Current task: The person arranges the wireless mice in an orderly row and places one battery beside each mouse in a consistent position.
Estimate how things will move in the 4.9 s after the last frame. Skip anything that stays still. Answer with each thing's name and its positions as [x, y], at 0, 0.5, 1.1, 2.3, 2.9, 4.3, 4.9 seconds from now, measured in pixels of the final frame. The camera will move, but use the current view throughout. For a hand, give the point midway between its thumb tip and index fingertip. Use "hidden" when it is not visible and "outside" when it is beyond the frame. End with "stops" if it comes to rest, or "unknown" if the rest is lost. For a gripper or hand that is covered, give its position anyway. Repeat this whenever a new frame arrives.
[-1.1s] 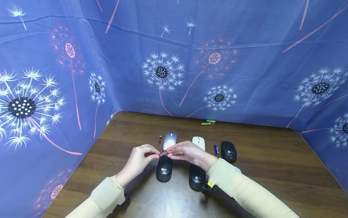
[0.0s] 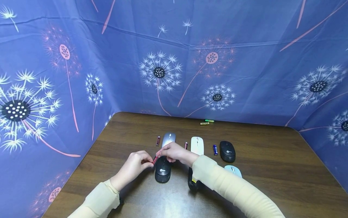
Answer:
left hand: [155, 166] [154, 169] [152, 172] [152, 171] [152, 171] [156, 166] [172, 156]
right hand: [161, 157] [159, 158] [157, 159] [156, 159] [158, 158] [173, 151] [188, 145]

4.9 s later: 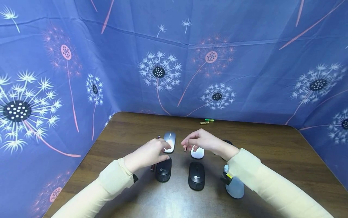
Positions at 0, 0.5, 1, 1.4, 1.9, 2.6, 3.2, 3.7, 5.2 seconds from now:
left hand: [172, 155] [181, 143] [188, 131] [193, 127] [199, 125] [202, 122] [200, 123] [201, 124] [204, 124]
right hand: [188, 145] [205, 137] [215, 130] [221, 126] [220, 124] [218, 122] [218, 121] [217, 123] [216, 123]

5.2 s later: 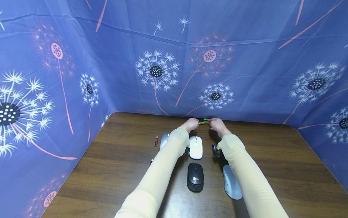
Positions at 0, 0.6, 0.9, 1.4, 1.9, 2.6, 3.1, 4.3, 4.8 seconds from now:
gold battery: [203, 123] [203, 123] [203, 124] [201, 124] [201, 124] [202, 120] [203, 119] [200, 123] [197, 128]
left hand: [202, 124] [200, 123] [199, 124] [199, 122] [200, 121] [202, 118] [202, 117] [201, 123] [198, 129]
right hand: [214, 123] [213, 122] [212, 121] [211, 122] [210, 123] [212, 120] [213, 118] [210, 121] [207, 125]

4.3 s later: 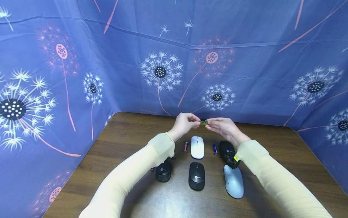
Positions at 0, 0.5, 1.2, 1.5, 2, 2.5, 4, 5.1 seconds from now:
gold battery: [203, 122] [201, 127] [195, 137] [193, 142] [189, 151] [188, 159] [185, 166] [185, 168]
left hand: [203, 123] [201, 128] [196, 140] [193, 146] [190, 156] [189, 165] [186, 171] [185, 170]
right hand: [213, 121] [209, 125] [203, 135] [200, 140] [195, 148] [192, 155] [190, 160] [189, 161]

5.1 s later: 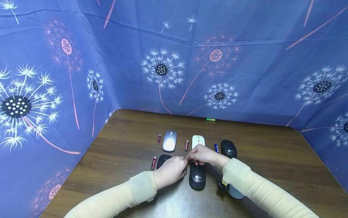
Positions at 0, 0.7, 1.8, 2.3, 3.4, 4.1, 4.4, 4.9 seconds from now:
left hand: [187, 171] [186, 172] [199, 158] [206, 136] [206, 113] [202, 113] [206, 119] [206, 122]
right hand: [190, 161] [192, 161] [205, 150] [217, 137] [232, 120] [229, 120] stops

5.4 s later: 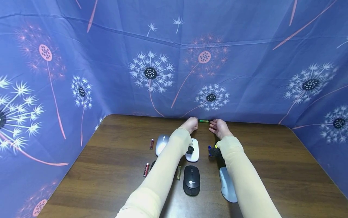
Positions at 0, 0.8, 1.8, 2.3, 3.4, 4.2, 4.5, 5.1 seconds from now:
green battery: [204, 121] [204, 122] [201, 124] [201, 125] [203, 122] [207, 120] [209, 124] [211, 132]
left hand: [201, 123] [204, 123] [201, 123] [200, 125] [202, 120] [206, 119] [209, 124] [214, 135]
right hand: [220, 121] [218, 121] [215, 122] [213, 123] [213, 123] [218, 120] [218, 122] [218, 131]

